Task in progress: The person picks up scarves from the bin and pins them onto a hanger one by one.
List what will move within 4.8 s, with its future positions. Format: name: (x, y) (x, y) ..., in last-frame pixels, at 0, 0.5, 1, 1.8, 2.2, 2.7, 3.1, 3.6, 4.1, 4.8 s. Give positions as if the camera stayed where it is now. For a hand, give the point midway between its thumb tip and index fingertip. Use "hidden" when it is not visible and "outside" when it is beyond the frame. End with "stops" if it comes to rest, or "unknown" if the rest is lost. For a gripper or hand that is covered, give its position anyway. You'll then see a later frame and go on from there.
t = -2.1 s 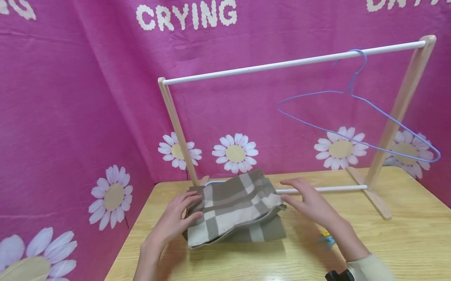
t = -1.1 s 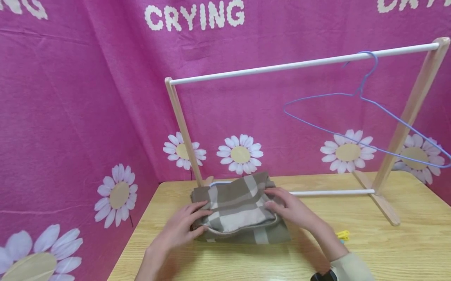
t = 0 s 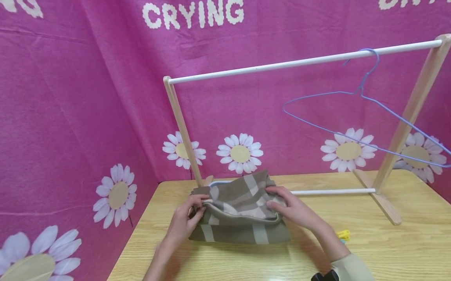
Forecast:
brown plaid scarf: (240, 211) (240, 211) (236, 208) (226, 200) (230, 214) (232, 217) (235, 218) (236, 217) (229, 200) (223, 187)
left hand: (209, 205) (216, 212) (204, 171) (201, 140) (216, 164) (220, 183) (250, 207) (239, 189) (200, 149) (191, 128)
right hand: (268, 194) (268, 194) (271, 189) (269, 196) (268, 196) (269, 197) (268, 197) (269, 196) (269, 196) (295, 169)

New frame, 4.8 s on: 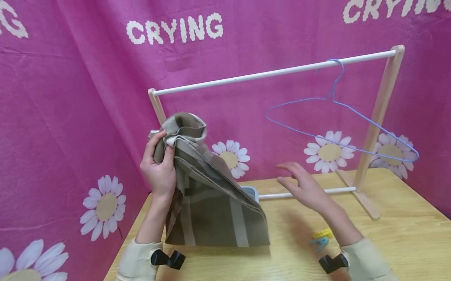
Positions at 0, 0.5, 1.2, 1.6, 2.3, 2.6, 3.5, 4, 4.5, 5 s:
brown plaid scarf: (207, 191) (206, 189) (194, 175) (192, 175) (191, 178) (191, 179) (193, 176) (200, 173) (210, 176) (223, 193)
blue wire hanger: (334, 124) (334, 124) (334, 124) (333, 123) (330, 124) (327, 125) (308, 123) (263, 149) (242, 160) (237, 157)
left hand: (175, 137) (173, 134) (154, 121) (150, 119) (150, 123) (152, 124) (152, 121) (154, 113) (181, 115) (206, 133)
right hand: (277, 171) (303, 146) (355, 125) (368, 124) (373, 128) (375, 129) (358, 126) (312, 147) (290, 156) (286, 156)

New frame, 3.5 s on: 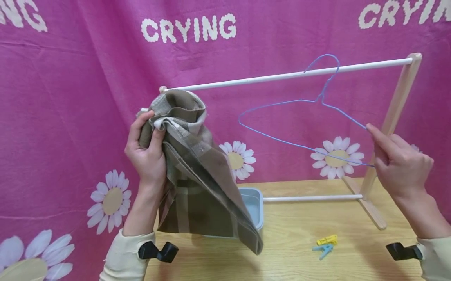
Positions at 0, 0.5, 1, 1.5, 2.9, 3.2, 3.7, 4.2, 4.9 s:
brown plaid scarf: (202, 176) (210, 172) (219, 176) (231, 193) (233, 209) (234, 230) (243, 233) (246, 228) (243, 226)
blue wire hanger: (319, 127) (272, 152) (250, 162) (245, 159) (216, 186) (221, 188) (230, 182) (221, 182) (231, 174)
left hand: (164, 119) (167, 111) (194, 114) (217, 133) (230, 129) (236, 162) (248, 201) (261, 178) (242, 194)
right hand: (370, 133) (322, 152) (299, 160) (295, 160) (274, 187) (274, 186) (281, 183) (275, 183) (284, 179)

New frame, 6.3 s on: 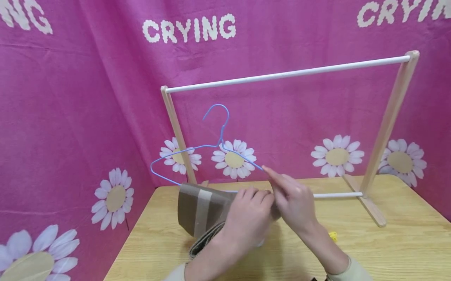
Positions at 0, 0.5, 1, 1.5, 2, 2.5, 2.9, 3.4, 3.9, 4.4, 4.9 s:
brown plaid scarf: (217, 215) (235, 222) (247, 227) (226, 207) (236, 220) (245, 221) (238, 213) (234, 213) (236, 212) (246, 212) (250, 210)
blue wire hanger: (218, 171) (225, 165) (223, 165) (228, 161) (223, 164) (222, 161) (225, 159) (228, 159) (227, 157) (241, 156) (243, 152)
left hand: (273, 199) (259, 193) (261, 197) (237, 174) (255, 189) (260, 194) (261, 188) (253, 183) (263, 188) (224, 175) (221, 170)
right hand: (269, 173) (274, 169) (272, 170) (280, 167) (275, 168) (272, 166) (278, 163) (279, 163) (278, 162) (294, 161) (296, 155)

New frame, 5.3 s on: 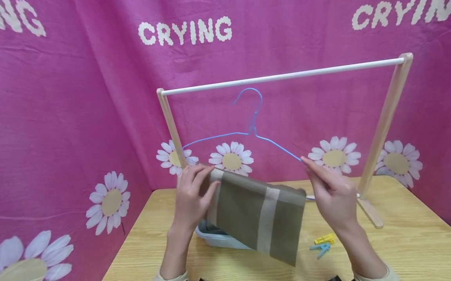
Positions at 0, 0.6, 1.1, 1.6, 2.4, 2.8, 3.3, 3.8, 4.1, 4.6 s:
brown plaid scarf: (254, 214) (259, 195) (282, 214) (271, 226) (239, 182) (223, 183) (231, 191) (234, 193) stops
blue wire hanger: (250, 158) (277, 143) (273, 156) (252, 174) (211, 148) (209, 147) (222, 151) (228, 153) (229, 154) (232, 155)
yellow clothespin: (325, 239) (325, 239) (325, 239) (325, 239) (325, 239) (325, 239) (320, 237) (311, 215) (308, 208) (301, 199)
left hand: (218, 173) (205, 171) (200, 168) (197, 173) (163, 171) (163, 171) (175, 171) (179, 171) (181, 171) (184, 171)
right hand: (305, 164) (333, 159) (336, 164) (313, 172) (312, 190) (318, 216) (324, 230) (316, 213) (314, 206) (306, 194)

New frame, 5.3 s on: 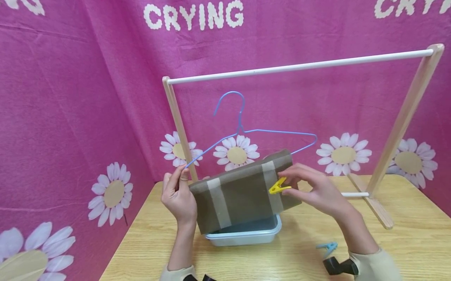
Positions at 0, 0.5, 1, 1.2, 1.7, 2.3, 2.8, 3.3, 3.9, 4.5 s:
blue wire hanger: (245, 150) (245, 150) (249, 151) (253, 151) (257, 153) stops
yellow clothespin: (279, 187) (251, 182) (230, 178) (223, 176) (214, 176) (211, 184) stops
left hand: (192, 166) (194, 166) (197, 166) (199, 166) (202, 167) stops
right hand: (282, 184) (255, 178) (235, 175) (227, 173) (219, 173) (213, 179) (216, 178) (235, 184) (254, 191) (271, 200)

